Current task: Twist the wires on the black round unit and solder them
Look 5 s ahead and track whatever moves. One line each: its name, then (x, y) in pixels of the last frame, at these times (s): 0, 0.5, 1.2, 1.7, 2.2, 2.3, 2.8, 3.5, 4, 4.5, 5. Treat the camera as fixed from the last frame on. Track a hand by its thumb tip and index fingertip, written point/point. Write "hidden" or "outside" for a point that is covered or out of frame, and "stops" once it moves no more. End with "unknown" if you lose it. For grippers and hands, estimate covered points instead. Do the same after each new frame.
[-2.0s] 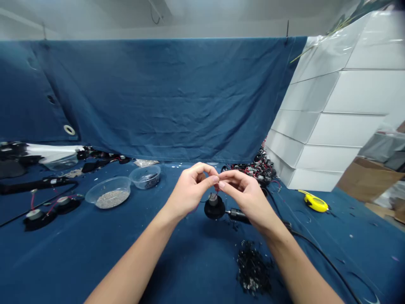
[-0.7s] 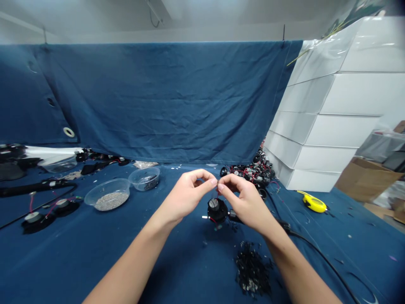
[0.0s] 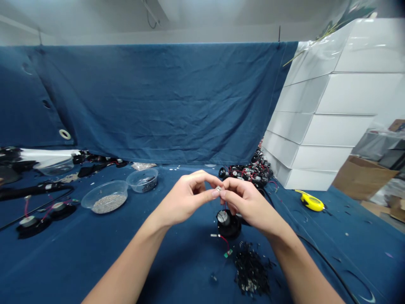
black round speaker unit with wires: (227, 223) (216, 221) (218, 222) (218, 221) (220, 224) (219, 223) (217, 226) (217, 220) (216, 218) stops
left hand: (221, 193)/(223, 189) (219, 188)/(217, 190) (216, 186)/(220, 187) (215, 186)/(220, 186) (214, 188)/(222, 185) (215, 188)/(224, 184) (223, 198)/(230, 184) (224, 190)/(228, 177) (221, 187)/(226, 177) (220, 186)/(224, 182) (220, 187)/(222, 183)
right hand: (219, 192)/(223, 202) (217, 192)/(218, 200) (220, 189)/(218, 198) (219, 188)/(219, 197) (219, 192)/(221, 199) (220, 192)/(220, 200) (222, 191)/(223, 203) (222, 189)/(221, 197) (222, 187)/(218, 192) (220, 186)/(215, 192) (217, 189)/(214, 193)

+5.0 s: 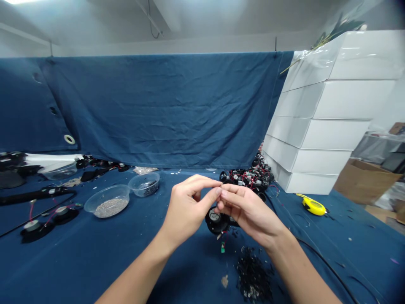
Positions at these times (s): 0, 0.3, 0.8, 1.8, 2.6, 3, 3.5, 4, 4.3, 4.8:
black round speaker unit with wires: (216, 220) (215, 221) (217, 223) (218, 231) (226, 229) (227, 230) (225, 228) (227, 230) (227, 229) (225, 234)
left hand: (221, 190)/(224, 186) (220, 191)/(224, 187) (222, 193)/(226, 189) (220, 197)/(223, 196) (218, 195)/(223, 193) (218, 197)/(218, 199) (219, 196)/(215, 199) (220, 199)/(218, 203) (219, 202)/(219, 206) (220, 204)/(214, 208)
right hand: (219, 192)/(215, 196) (219, 192)/(216, 199) (221, 194)/(219, 203) (217, 201)/(217, 207) (217, 197)/(217, 207) (217, 201)/(216, 207) (217, 200)/(216, 206) (219, 202)/(217, 206) (219, 200)/(218, 206) (218, 204)/(212, 205)

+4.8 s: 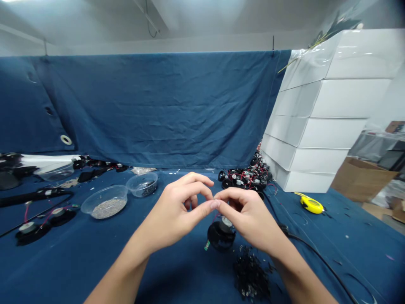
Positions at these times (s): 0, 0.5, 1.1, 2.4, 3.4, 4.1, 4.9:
black round speaker unit with wires: (222, 234) (223, 237) (227, 248) (221, 246) (223, 241) (225, 243) (235, 257)
left hand: (217, 204)/(212, 208) (213, 207)/(210, 210) (215, 220)/(213, 222) (215, 214)/(210, 223) (212, 210)/(209, 214) (217, 213)/(211, 216) (233, 230)/(215, 229)
right hand: (215, 205)/(209, 205) (216, 207)/(210, 213) (218, 219)/(224, 232) (216, 218)/(214, 230) (216, 211)/(213, 216) (218, 212)/(214, 216) (228, 225)/(227, 234)

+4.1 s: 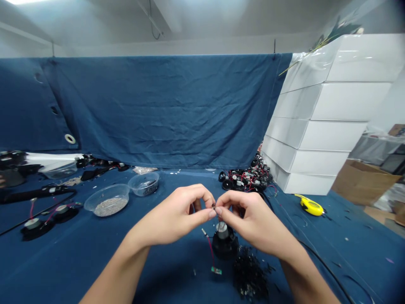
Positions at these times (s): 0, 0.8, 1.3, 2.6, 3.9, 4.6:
black round speaker unit with wires: (225, 241) (234, 253) (234, 256) (235, 258) (236, 259) (238, 257)
left hand: (217, 212)/(211, 214) (232, 228)/(215, 226) (228, 228)/(215, 234) (228, 232)/(216, 235) (228, 233)/(217, 236) (228, 233)/(222, 232)
right hand: (218, 211)/(215, 215) (227, 223)/(227, 232) (228, 227)/(225, 234) (230, 230)/(226, 238) (232, 231)/(223, 239) (235, 230)/(226, 241)

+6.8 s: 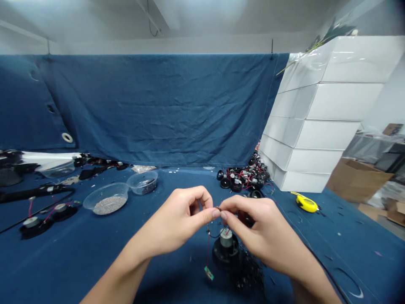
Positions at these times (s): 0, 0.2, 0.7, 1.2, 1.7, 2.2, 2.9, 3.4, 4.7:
left hand: (219, 212)/(209, 218) (220, 212)/(211, 218) (221, 212)/(210, 218) (220, 213)/(211, 219) (219, 215)/(212, 222) (219, 218)/(214, 221) (221, 227)/(213, 225) (221, 225)/(213, 224) (226, 231)/(214, 228)
right hand: (225, 217)/(219, 221) (224, 217)/(220, 222) (224, 217)/(220, 223) (225, 219)/(220, 225) (225, 223)/(218, 228) (225, 221)/(220, 226) (225, 222)/(216, 225) (227, 223)/(222, 229) (226, 224)/(221, 230)

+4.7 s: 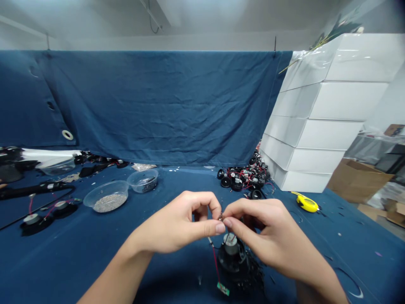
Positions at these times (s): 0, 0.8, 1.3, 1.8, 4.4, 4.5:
black round speaker unit with wires: (232, 253) (236, 252) (239, 254) (240, 255) (207, 246) (225, 258)
left hand: (227, 230)/(215, 227) (227, 225)/(223, 228) (228, 226)/(226, 231) (228, 228)/(225, 230) (211, 226)/(206, 222) (221, 227)/(215, 224)
right hand: (227, 224)/(222, 230) (233, 224)/(230, 231) (236, 227)/(234, 234) (235, 228)/(233, 236) (211, 264)/(207, 234) (224, 279)/(214, 245)

